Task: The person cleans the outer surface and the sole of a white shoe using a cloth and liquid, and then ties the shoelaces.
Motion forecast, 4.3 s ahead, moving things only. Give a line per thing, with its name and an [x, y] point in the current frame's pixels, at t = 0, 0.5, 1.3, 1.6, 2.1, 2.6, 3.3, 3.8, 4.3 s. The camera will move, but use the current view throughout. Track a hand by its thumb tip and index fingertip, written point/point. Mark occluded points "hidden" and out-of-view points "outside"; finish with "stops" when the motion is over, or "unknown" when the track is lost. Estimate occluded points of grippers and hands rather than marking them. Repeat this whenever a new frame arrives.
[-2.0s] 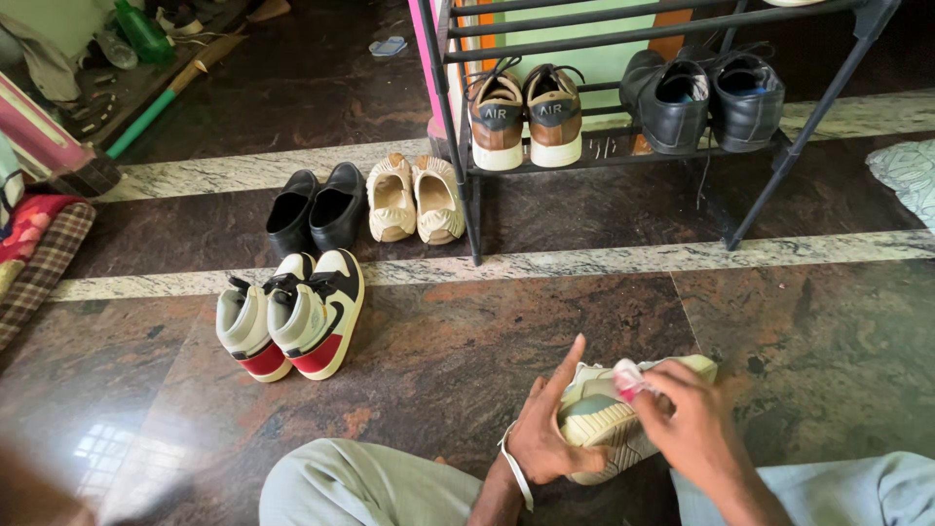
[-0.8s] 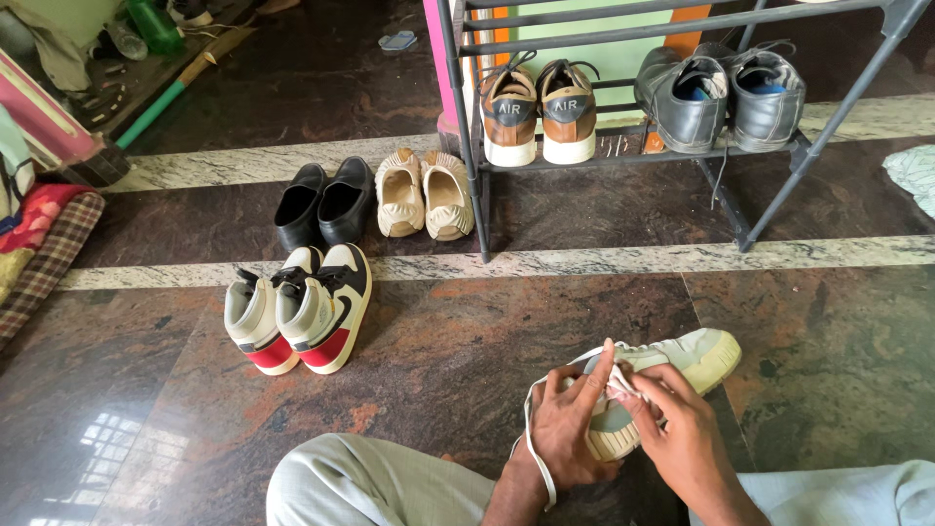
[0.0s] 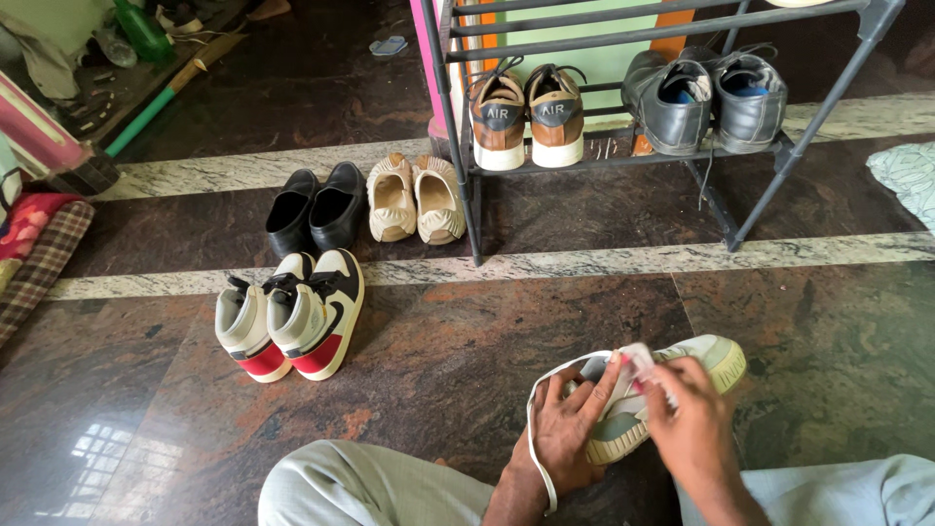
white low-top sneaker: [650, 392] [651, 383] [626, 383] [592, 354] [582, 354] [586, 365] [582, 384] [597, 395] [579, 372]
red and white cloth: [637, 368] [623, 384] [623, 383] [603, 403] [593, 405] [640, 375] [586, 415] [642, 383] [588, 412]
left hand: [597, 476]/[614, 356] [602, 469]/[601, 344] [594, 394]/[583, 408] [570, 385]/[576, 380] [511, 359]/[554, 349] [521, 352]/[564, 355] [541, 363]/[563, 375] [568, 383]/[582, 397] [553, 373]/[565, 385]
right hand: [647, 383]/[648, 367] [628, 399]/[625, 377] [628, 397]/[630, 376] [604, 422]/[602, 402] [609, 416]/[602, 394] [644, 392]/[651, 378] [606, 416]/[598, 391] [654, 393]/[651, 365] [593, 434]/[582, 393]

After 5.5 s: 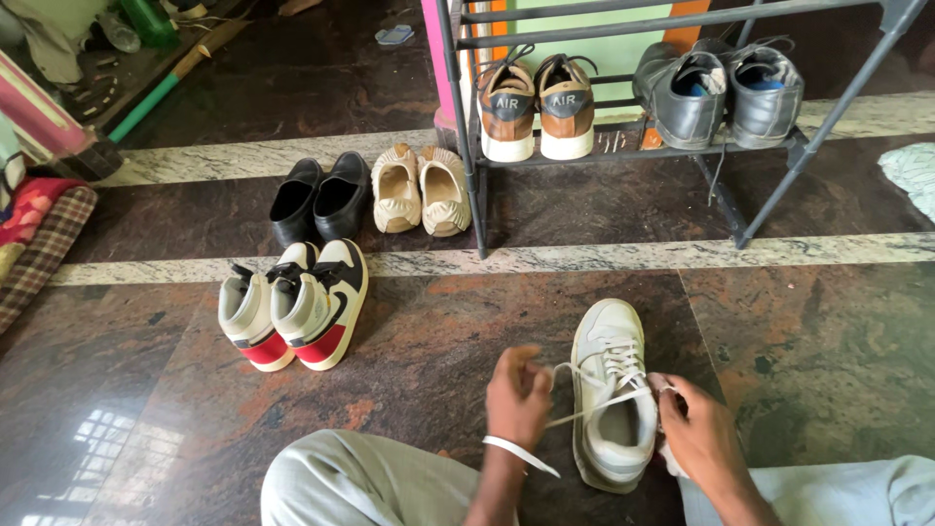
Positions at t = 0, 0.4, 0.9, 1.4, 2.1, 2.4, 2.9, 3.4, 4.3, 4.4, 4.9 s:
white low-top sneaker: [611, 392] [612, 383] [611, 391] [612, 389] [607, 386] [608, 386] [604, 391] [603, 386] [605, 382] [602, 387] [590, 394]
red and white cloth: [669, 446] [661, 433] [735, 420] [668, 454] [651, 405] [648, 417] [656, 420] [624, 410] [644, 405] [639, 417] [633, 428]
left hand: [543, 359]/[542, 355] [597, 419]/[612, 425] [573, 361]/[573, 351] [613, 422]/[579, 364] [606, 407]/[575, 357] [606, 394]/[574, 356] [582, 403]/[578, 335] [598, 413]/[602, 361] [595, 412]/[606, 372] [590, 418]/[599, 378] [589, 406]/[590, 392]
right hand: [661, 385]/[658, 366] [647, 409]/[638, 367] [777, 364]/[743, 365] [631, 399]/[659, 392] [624, 387]/[651, 354] [628, 394]/[634, 364] [637, 400]/[636, 371] [617, 420]/[608, 393] [631, 394]/[626, 372] [622, 397]/[616, 380] [596, 443]/[604, 365]

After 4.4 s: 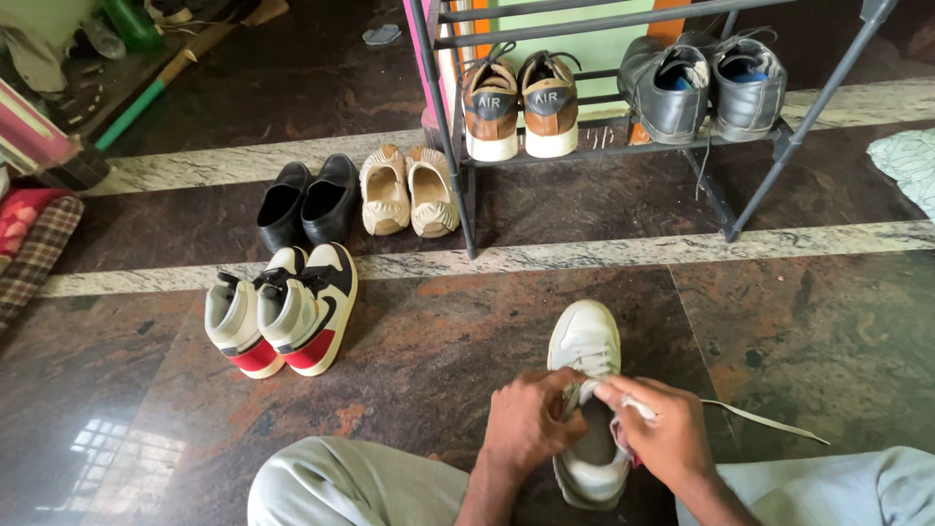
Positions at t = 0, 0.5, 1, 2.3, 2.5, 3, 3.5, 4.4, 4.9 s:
white low-top sneaker: [587, 387] [575, 395] [578, 385] [571, 347] [583, 358] [543, 352] [555, 357] [540, 347] [527, 352]
red and white cloth: [625, 416] [619, 428] [603, 423] hidden hidden [577, 423] hidden hidden [661, 383]
left hand: [575, 419]/[583, 378] [574, 407]/[575, 393] [578, 418]/[548, 354] [572, 396]/[518, 334] [552, 369]/[507, 354] [498, 344]/[542, 337] [527, 351]/[560, 347] [523, 357]/[540, 350] [484, 351]/[526, 339]
right hand: [607, 397]/[602, 379] [582, 444]/[590, 365] [594, 424]/[576, 353] [585, 438]/[580, 414] [581, 436]/[594, 420] [552, 456]/[550, 406] [554, 477]/[565, 425] [554, 476]/[567, 447] [634, 387]/[655, 378]

